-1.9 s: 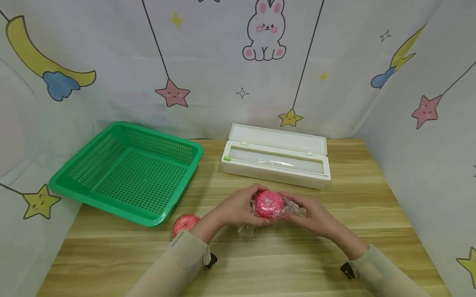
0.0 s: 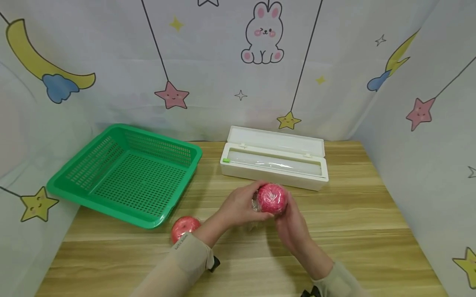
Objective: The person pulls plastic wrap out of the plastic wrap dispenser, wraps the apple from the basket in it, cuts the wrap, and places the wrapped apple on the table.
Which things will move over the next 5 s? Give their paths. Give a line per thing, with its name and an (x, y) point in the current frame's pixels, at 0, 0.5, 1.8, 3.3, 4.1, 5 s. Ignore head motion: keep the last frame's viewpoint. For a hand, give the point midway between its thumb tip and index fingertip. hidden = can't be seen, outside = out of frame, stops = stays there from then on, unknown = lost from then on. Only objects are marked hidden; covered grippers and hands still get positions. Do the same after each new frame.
left hand: (266, 198) (267, 197) (263, 196) (263, 194) (259, 187) (260, 182)

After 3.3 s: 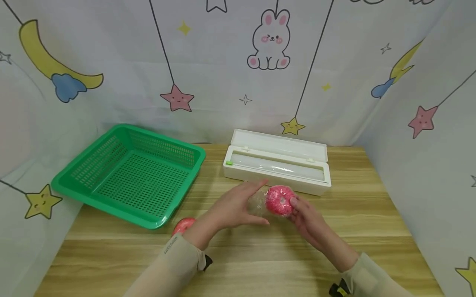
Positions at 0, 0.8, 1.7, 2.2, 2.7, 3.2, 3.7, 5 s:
pink-red apple in plastic wrap: (280, 200) (279, 196) (275, 198) (273, 197) (272, 196) (277, 194) (275, 197) (261, 211)
left hand: (265, 199) (262, 192) (263, 187) (262, 189) (260, 187) (255, 189) (258, 189) (244, 198)
right hand: (281, 194) (280, 191) (276, 191) (277, 191) (271, 197) (273, 194) (270, 195) (257, 210)

